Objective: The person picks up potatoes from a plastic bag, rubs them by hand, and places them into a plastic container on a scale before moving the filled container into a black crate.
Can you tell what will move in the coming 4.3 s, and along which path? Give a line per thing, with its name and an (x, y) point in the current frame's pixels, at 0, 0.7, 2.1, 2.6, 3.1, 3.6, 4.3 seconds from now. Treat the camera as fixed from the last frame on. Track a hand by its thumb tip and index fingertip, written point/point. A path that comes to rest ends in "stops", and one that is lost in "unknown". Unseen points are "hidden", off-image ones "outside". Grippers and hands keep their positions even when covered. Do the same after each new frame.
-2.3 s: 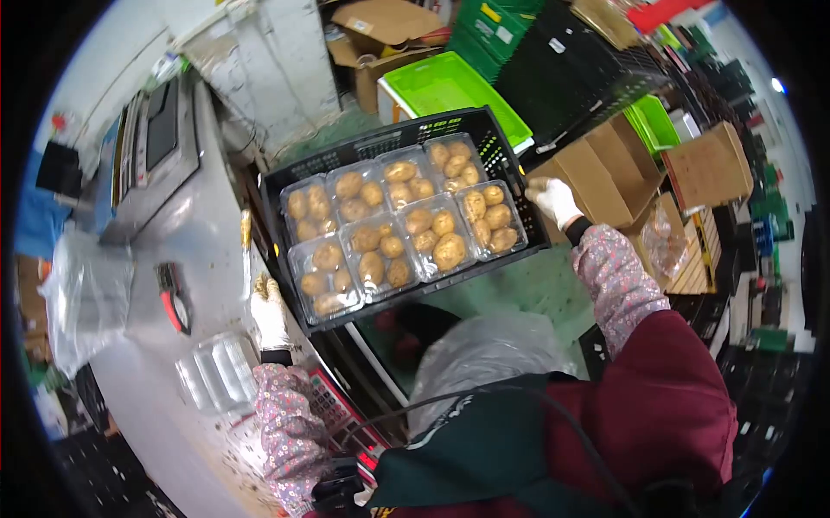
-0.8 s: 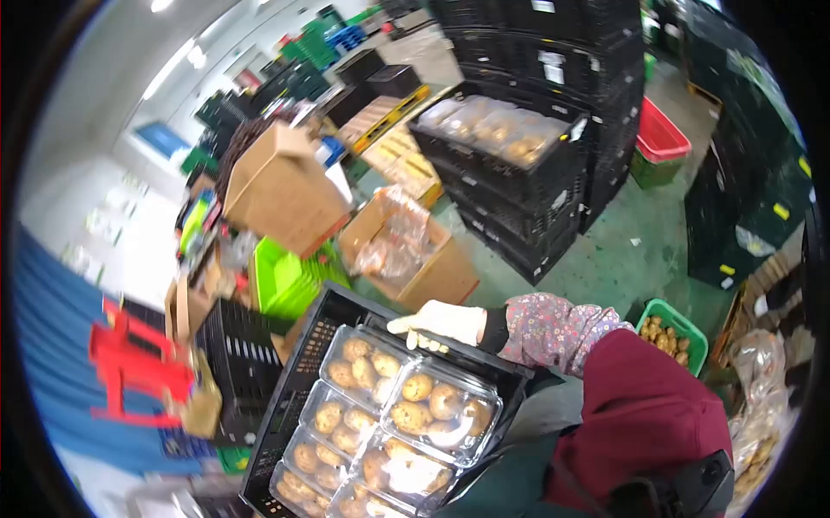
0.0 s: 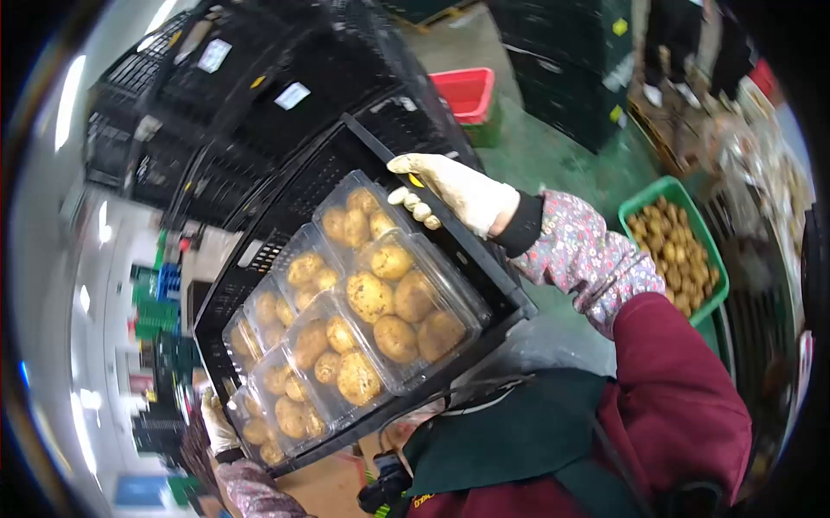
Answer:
black crate of packed potato boxes: (350, 298) (389, 272) (391, 262) hidden hidden hidden hidden
black folding crate: hidden hidden hidden (711, 476) (711, 476) (725, 472) (729, 493)
left hand: (202, 392)/(209, 384) (244, 315)/(250, 317) (352, 345)/(357, 340) (543, 294)/(541, 288) (648, 283)/(639, 286) (760, 366)/(760, 362) (726, 483)/(730, 477)
right hand: (399, 162)/(393, 175) (416, 184)/(417, 206) (512, 200)/(500, 207) (646, 417)/(635, 425) (679, 471)/(673, 475) (719, 479)/(710, 486) unknown

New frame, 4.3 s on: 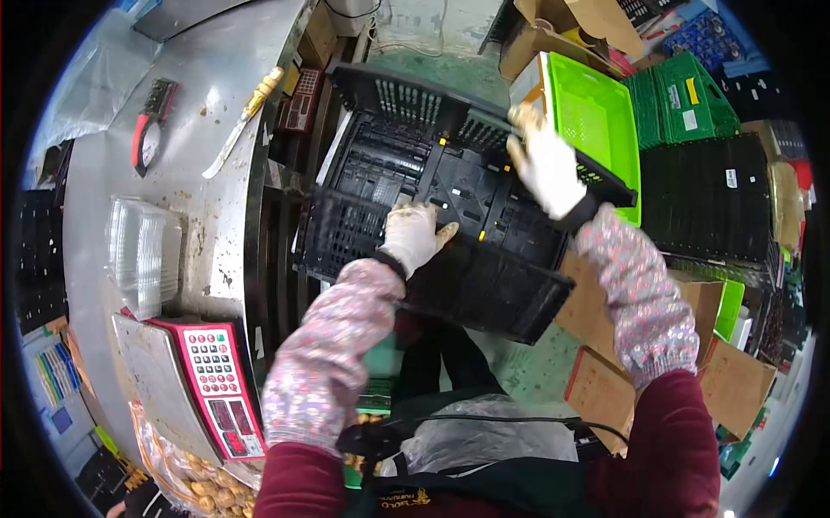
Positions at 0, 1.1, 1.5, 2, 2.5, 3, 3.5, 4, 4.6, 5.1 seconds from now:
black folding crate: (456, 207) (449, 255) (413, 285) (308, 349) (205, 455) outside hidden hidden hidden hidden
clear plastic clamshell container: (143, 253) (143, 253) (133, 248) (83, 262) (143, 374) (140, 364) stops
orange-striped plastic bag of potatoes: (195, 479) (195, 479) (195, 479) (195, 479) (195, 479) (195, 479) (252, 484) (224, 481) (244, 479) (233, 481)
left hand: (452, 231)/(427, 219) (329, 220)/(319, 206) (145, 289)/(144, 288) (76, 319)/(75, 312) (184, 444)/(166, 436) outside outside outside outside outside
right hand: (514, 145)/(515, 123) (577, 297)/(584, 312) (497, 342)/(516, 353) (360, 389)/(392, 398) (163, 375)/(177, 378) (165, 501)/(158, 498) outside (150, 507)/(149, 504) outside outside

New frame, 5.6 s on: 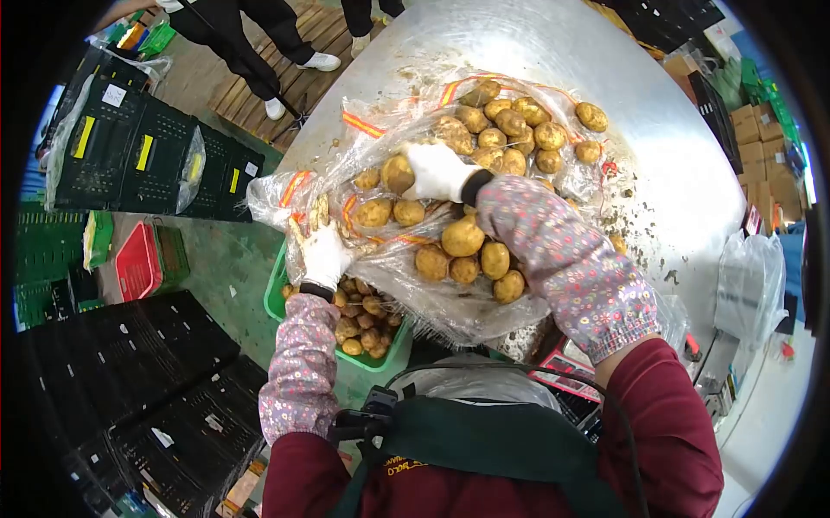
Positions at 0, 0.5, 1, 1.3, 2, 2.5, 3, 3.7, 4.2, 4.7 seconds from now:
orange-striped plastic bag of potatoes: (447, 207) (462, 193) stops
large muddy potato: (398, 172) (471, 188) (461, 230) (448, 249) (445, 280) (448, 270) (426, 260) (489, 297) (497, 279) (643, 364)
left hand: (364, 249)/(335, 228) (473, 231)/(415, 167) (496, 260)/(454, 206) (475, 269)/(431, 226) (424, 242)/(429, 236) (416, 240)/(411, 243) (454, 281)/(418, 232) (451, 242)/(455, 233) (503, 299)/(495, 261) (523, 294)/(514, 262)
right hand: (409, 193)/(405, 157) (514, 157)/(475, 152) (505, 215)/(483, 203) (488, 238)/(459, 225) (473, 295)/(449, 261) (445, 311)/(441, 265) (445, 329)/(443, 259) (497, 347)/(497, 288) (561, 289)/(572, 286) (628, 380)/(661, 356)

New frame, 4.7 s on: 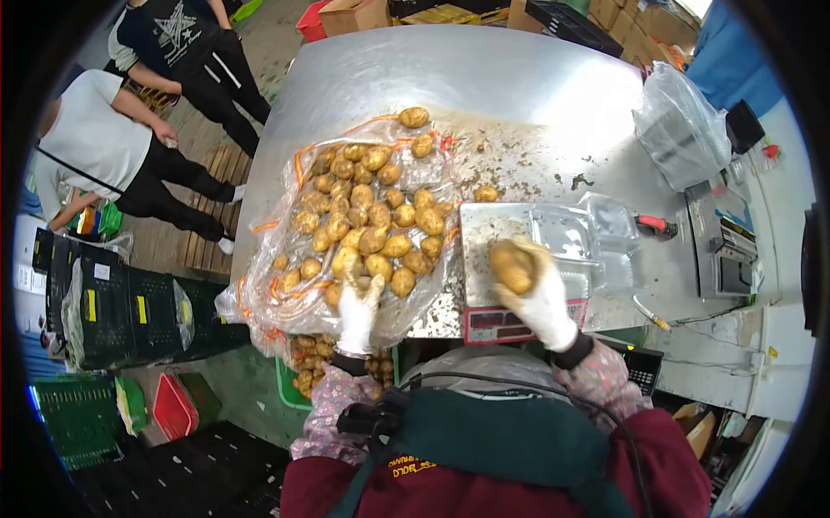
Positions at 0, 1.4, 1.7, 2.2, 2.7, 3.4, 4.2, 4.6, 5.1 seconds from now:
large muddy potato: (511, 267) (540, 273) stops
oval yellow potato: (414, 118) (439, 118) (478, 172) (588, 257) (571, 270) stops
long yellow potato: hidden (354, 166) (383, 193) (439, 251) (488, 237) (394, 307) (397, 323) stops
brown potato: hidden hidden hidden hidden hidden (401, 286) (401, 286) (407, 294) (380, 273)
left hand: (377, 276)/(362, 260) (333, 158)/(352, 154) (368, 199)/(379, 188) (425, 258)/(444, 246) (466, 222)/(484, 221) (390, 323)/(376, 295) (386, 313)/(374, 284) (396, 303)/(391, 281) (400, 287)/(382, 257)
right hand: (500, 289)/(516, 247) (441, 97)/(423, 106) (503, 146)/(469, 149) (586, 264)/(595, 232) (609, 268)/(612, 253) (510, 277)/(506, 263) (412, 271)/(410, 263) (415, 302)/(406, 284) (410, 260)/(399, 265)

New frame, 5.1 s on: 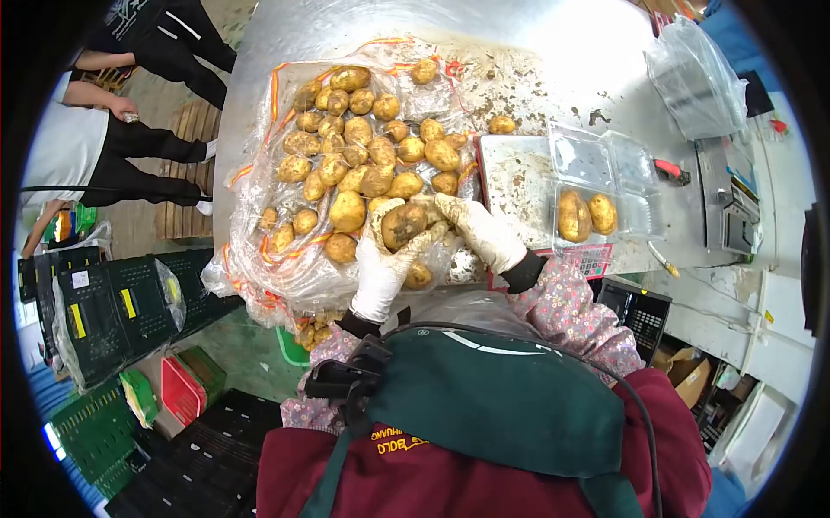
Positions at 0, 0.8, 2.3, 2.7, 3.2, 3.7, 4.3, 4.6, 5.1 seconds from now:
brown potato: (403, 225) (408, 221) (403, 210) (412, 221) (422, 224) (515, 237) (569, 250) (566, 248) (618, 254)
left hand: (425, 239)/(400, 203) (395, 212)/(400, 201) (412, 230)/(412, 209) (392, 221)/(423, 210) (417, 233)/(424, 211) (498, 254)/(499, 194) (566, 235)/(562, 224) (551, 224)/(556, 223) (477, 187)/(470, 168)
right hand: (438, 206)/(422, 211) (407, 244)/(410, 201) (457, 196)/(453, 170) (438, 233)/(436, 198) (469, 221)/(466, 188) (517, 274)/(525, 206) (558, 271)/(587, 233) (558, 273)/(586, 231) (604, 268)/(624, 243)

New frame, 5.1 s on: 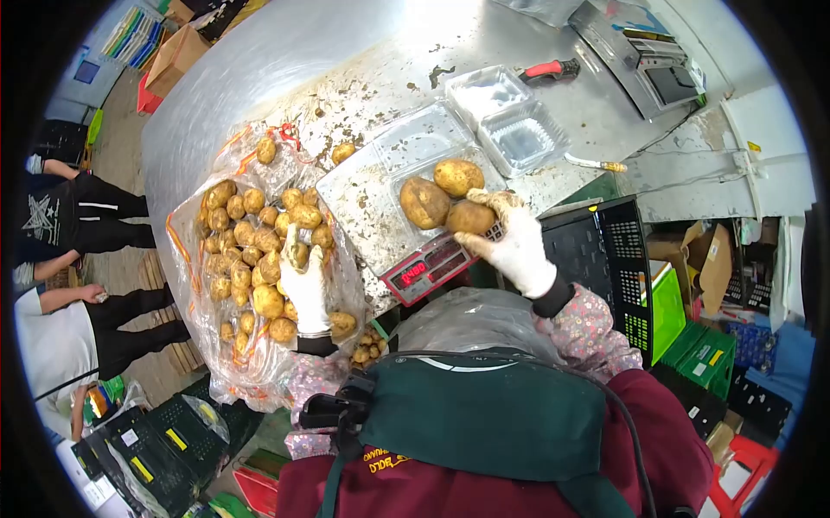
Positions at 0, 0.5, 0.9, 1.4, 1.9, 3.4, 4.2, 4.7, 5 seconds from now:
clear plastic clamshell container: (434, 168) (443, 183) (449, 193) (539, 244) (578, 274) (556, 249) (556, 249) hidden hidden
clear plastic clamshell container: (507, 120) (507, 120) (507, 120) (507, 120) (512, 123) (492, 76) (398, 188) (381, 181) (381, 181)
clear plastic clamshell container: hidden hidden hidden hidden hidden (548, 107) (484, 94) (444, 105) (444, 105)
large muddy potato: (424, 203) (424, 203) (428, 202) (529, 223) hidden hidden hidden hidden hidden
oval yellow potato: (458, 177) (458, 177) (463, 176) (561, 247) hidden hidden hidden hidden hidden
brown potato: (469, 218) (480, 210) (486, 207) (562, 269) hidden hidden hidden hidden hidden
plump yellow potato: (268, 302) (268, 302) (268, 302) (268, 302) (268, 302) (268, 302) (268, 302) (267, 299) (251, 323)
left hand: (312, 242)/(301, 229) (389, 173)/(393, 155) (418, 246)/(416, 239) (520, 231)/(525, 214) (535, 167)/(526, 155) (508, 125)/(505, 112) (409, 262)/(400, 245) (281, 302)/(250, 304) (263, 320)/(232, 320)
right hand: (460, 241)/(471, 201) (512, 201)/(508, 188) (511, 211)/(508, 204) (601, 258)/(582, 234) (598, 277)/(590, 268) (591, 236)/(583, 230) (502, 140)/(502, 114) (299, 308)/(289, 296) (274, 302)/(276, 303)

